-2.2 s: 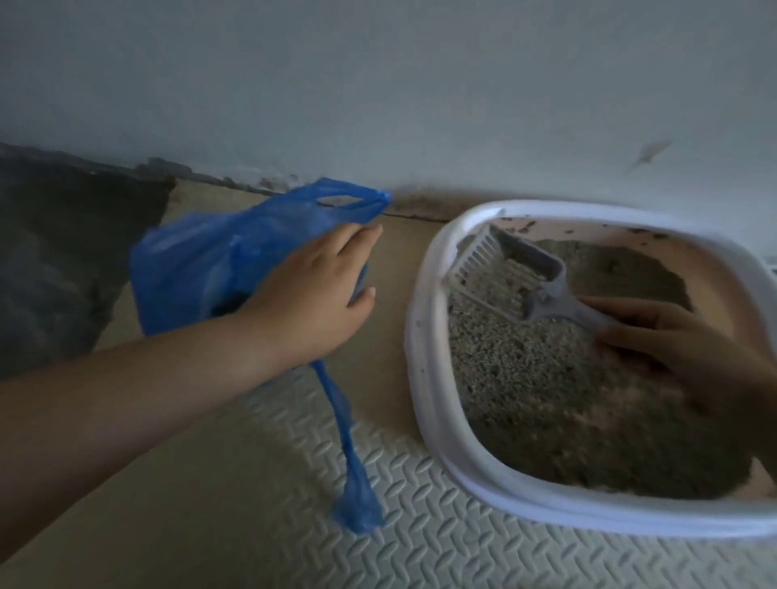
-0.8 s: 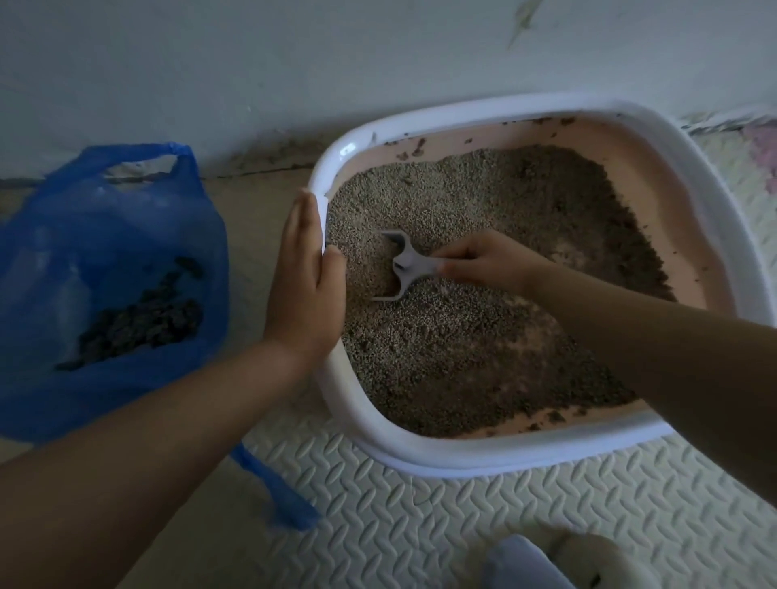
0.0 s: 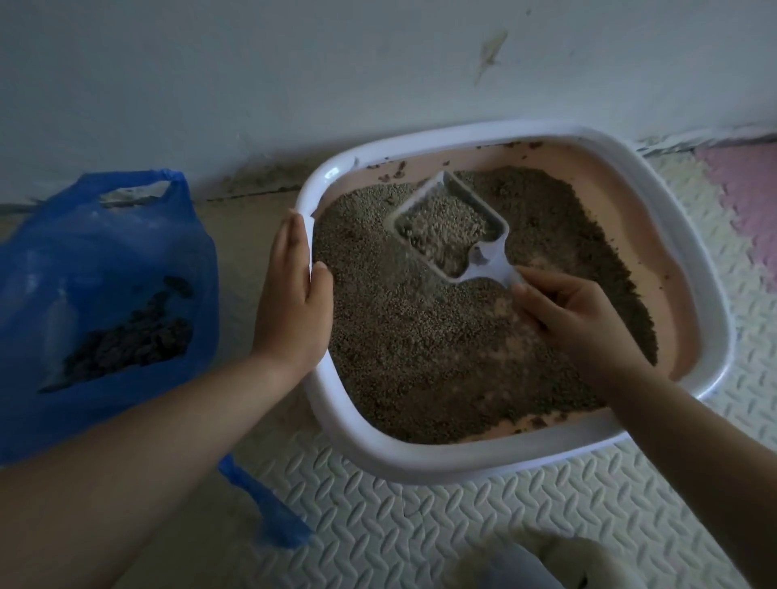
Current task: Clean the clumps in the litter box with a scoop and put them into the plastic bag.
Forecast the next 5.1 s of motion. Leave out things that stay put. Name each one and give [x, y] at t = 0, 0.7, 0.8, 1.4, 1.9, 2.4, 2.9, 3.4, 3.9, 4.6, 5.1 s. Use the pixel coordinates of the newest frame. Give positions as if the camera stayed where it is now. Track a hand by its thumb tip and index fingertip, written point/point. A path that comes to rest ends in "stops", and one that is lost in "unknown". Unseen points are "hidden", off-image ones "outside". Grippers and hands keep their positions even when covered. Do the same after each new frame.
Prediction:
grey slotted litter scoop: [474, 247] [484, 248] [474, 255] [547, 274] [551, 251] [526, 223] [541, 224] [499, 284] [397, 338] [450, 272] [477, 257]
left hand: [316, 255]/[294, 207] [326, 262]/[296, 206] [329, 264]/[296, 205] [343, 276]/[307, 212] [342, 289]/[309, 220] [345, 286]/[310, 218] [350, 281]/[310, 213] [337, 285]/[311, 215] [326, 305]/[305, 227] stops
right hand: [515, 280]/[497, 267] [520, 290]/[503, 275] [518, 291]/[500, 277] [569, 307]/[558, 276] [577, 262]/[558, 265] [528, 247]/[513, 259] [565, 271]/[549, 265] [537, 278]/[527, 278] [431, 317]/[426, 324] [497, 288]/[480, 276] [527, 287]/[508, 271]

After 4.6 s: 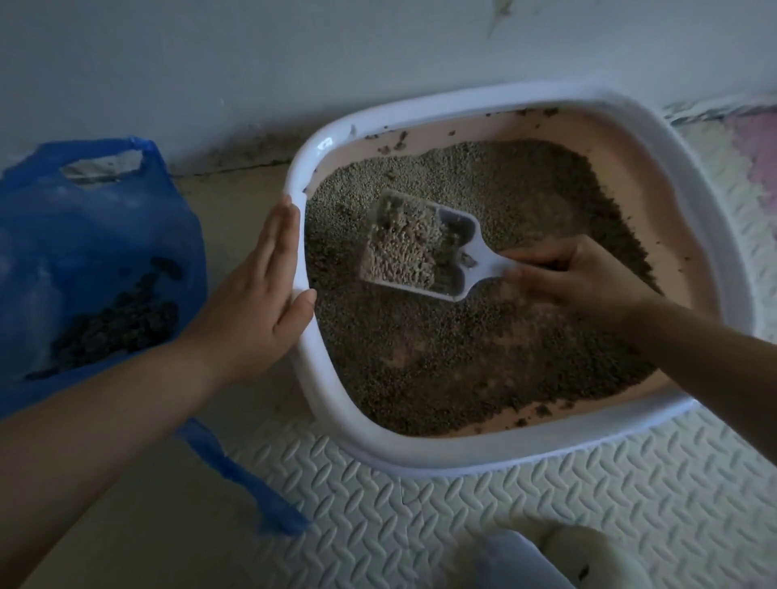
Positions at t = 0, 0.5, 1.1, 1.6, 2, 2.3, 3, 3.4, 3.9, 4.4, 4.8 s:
grey slotted litter scoop: [452, 255] [481, 239] [482, 243] [458, 239] [306, 243] [121, 287] [83, 327] [298, 267] [555, 289] [381, 254] [388, 261]
blue plastic bag: [97, 285] [97, 285] [97, 285] [97, 285] [97, 285] [79, 326] [111, 311] [90, 292] stops
left hand: [317, 292]/[295, 205] [316, 296]/[297, 206] [316, 296]/[299, 208] [320, 292]/[296, 207] [58, 279]/[48, 195] outside outside [127, 292]/[120, 211] [328, 241]/[290, 182] [296, 239]/[277, 188] [297, 242]/[282, 189]
right hand: [503, 272]/[485, 259] [537, 272]/[516, 254] [542, 270]/[532, 248] [518, 268]/[498, 246] [376, 253]/[347, 244] [171, 273]/[170, 281] [145, 295]/[97, 282] [384, 303]/[363, 263] [604, 290]/[601, 304] [410, 255]/[406, 268] [425, 268]/[409, 255]

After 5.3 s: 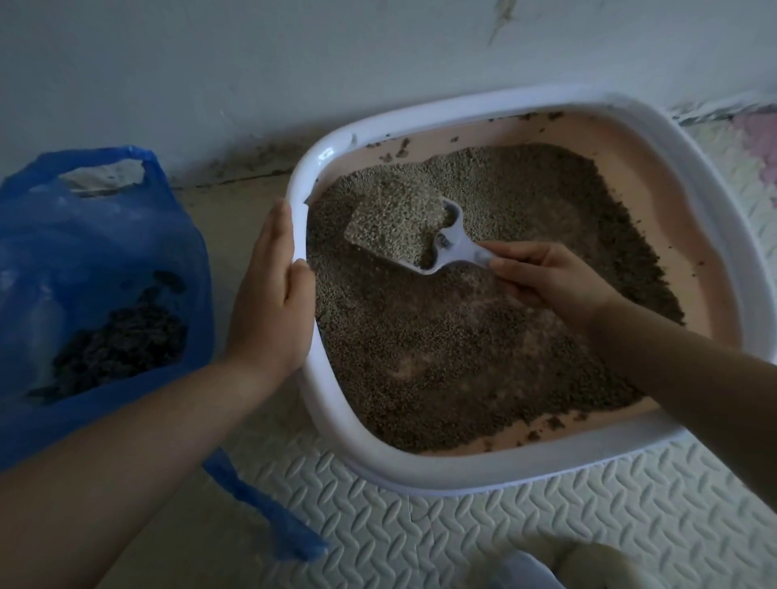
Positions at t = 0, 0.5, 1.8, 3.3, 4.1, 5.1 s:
grey slotted litter scoop: [431, 237] [465, 222] [386, 299] [483, 264] [387, 236] [509, 220]
right hand: [487, 260]/[467, 244] [523, 262]/[502, 240] [425, 288]/[410, 285] [542, 300]/[513, 280] [412, 253]/[400, 263] [560, 284]/[535, 255]

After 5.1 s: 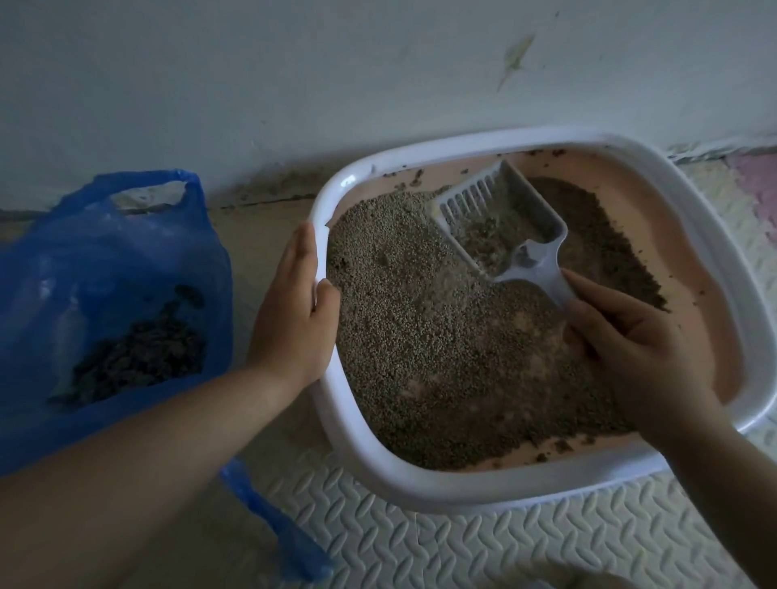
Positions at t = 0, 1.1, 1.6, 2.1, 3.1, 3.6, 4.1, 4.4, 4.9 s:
grey slotted litter scoop: [520, 245] [392, 265] [439, 265] [481, 284] [437, 285] [142, 339] [85, 330] [177, 313] [520, 269]
blue plastic bag: [115, 322] [115, 322] [115, 322] [115, 322] [115, 322] [92, 346] [89, 352] [95, 342] [132, 309]
left hand: [323, 274]/[307, 219] [322, 277]/[307, 221] [323, 273]/[310, 219] [322, 274]/[306, 221] [298, 276]/[283, 205] outside outside [30, 320]/outside [356, 257]/[329, 185]
right hand: [568, 306]/[544, 278] [435, 262]/[415, 263] [505, 291]/[483, 271] [570, 345]/[526, 299] [502, 338]/[471, 304] [195, 338]/[174, 353] [201, 333]/[93, 293] [276, 314]/[214, 296] [568, 305]/[545, 288]

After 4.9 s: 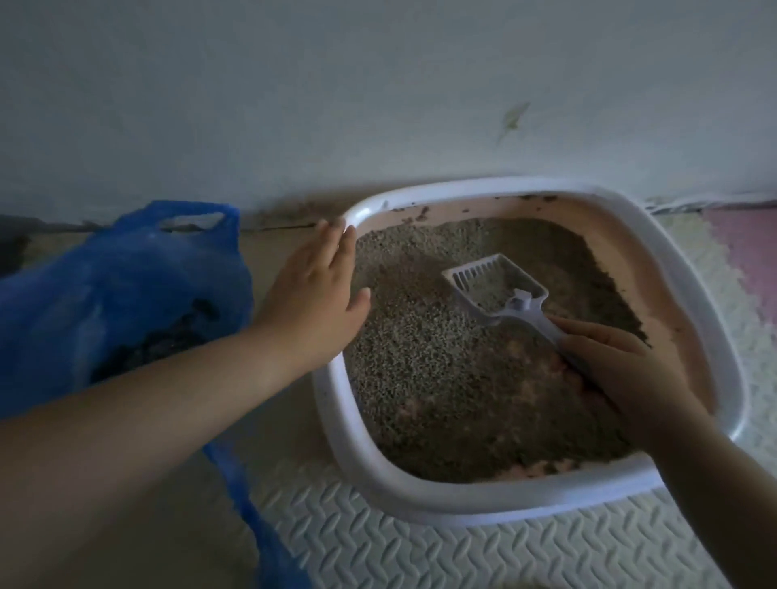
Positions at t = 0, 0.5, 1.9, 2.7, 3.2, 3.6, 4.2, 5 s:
grey slotted litter scoop: [514, 299] [538, 350] [503, 271] [519, 288] [519, 291] [498, 359] [424, 320] [473, 274]
left hand: [369, 280]/[348, 217] [364, 274]/[338, 226] [358, 273]/[339, 225] [358, 273]/[337, 226] [358, 273]/[337, 226] [353, 275]/[336, 224] stops
right hand: [556, 333]/[536, 317] [598, 369]/[574, 376] [527, 316]/[530, 360] [545, 337]/[539, 372] [551, 340]/[544, 372] [530, 373]/[522, 360] [444, 328]/[443, 331] [501, 316]/[500, 347]

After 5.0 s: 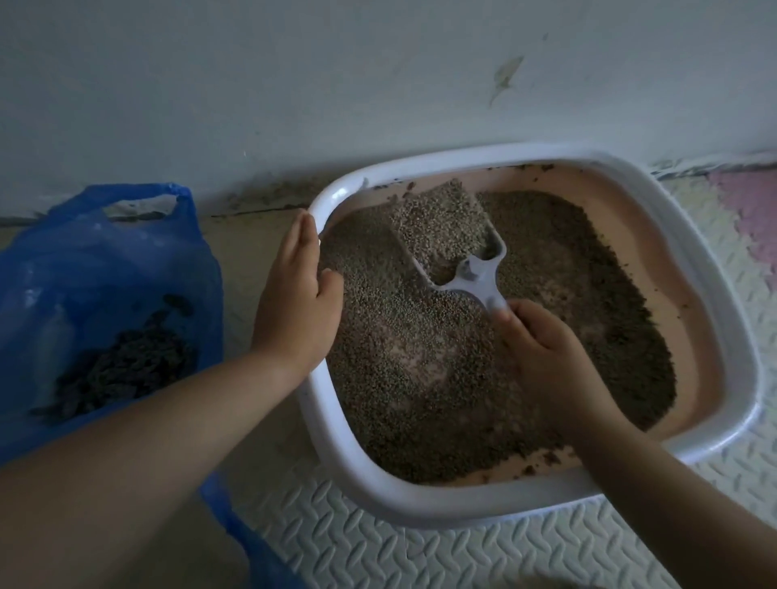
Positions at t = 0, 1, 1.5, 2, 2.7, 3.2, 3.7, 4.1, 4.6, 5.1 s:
grey slotted litter scoop: [463, 257] [491, 291] [508, 283] [538, 309] [394, 326] [417, 333] [487, 307] [485, 330] [522, 314] [419, 385]
right hand: [494, 303]/[493, 336] [530, 341]/[529, 382] [535, 341]/[527, 374] [587, 326]/[577, 311] [428, 301]/[411, 305] [456, 349]/[485, 354] [534, 335]/[568, 358] [533, 348]/[559, 358] [553, 302]/[585, 292] [446, 369]/[465, 358]

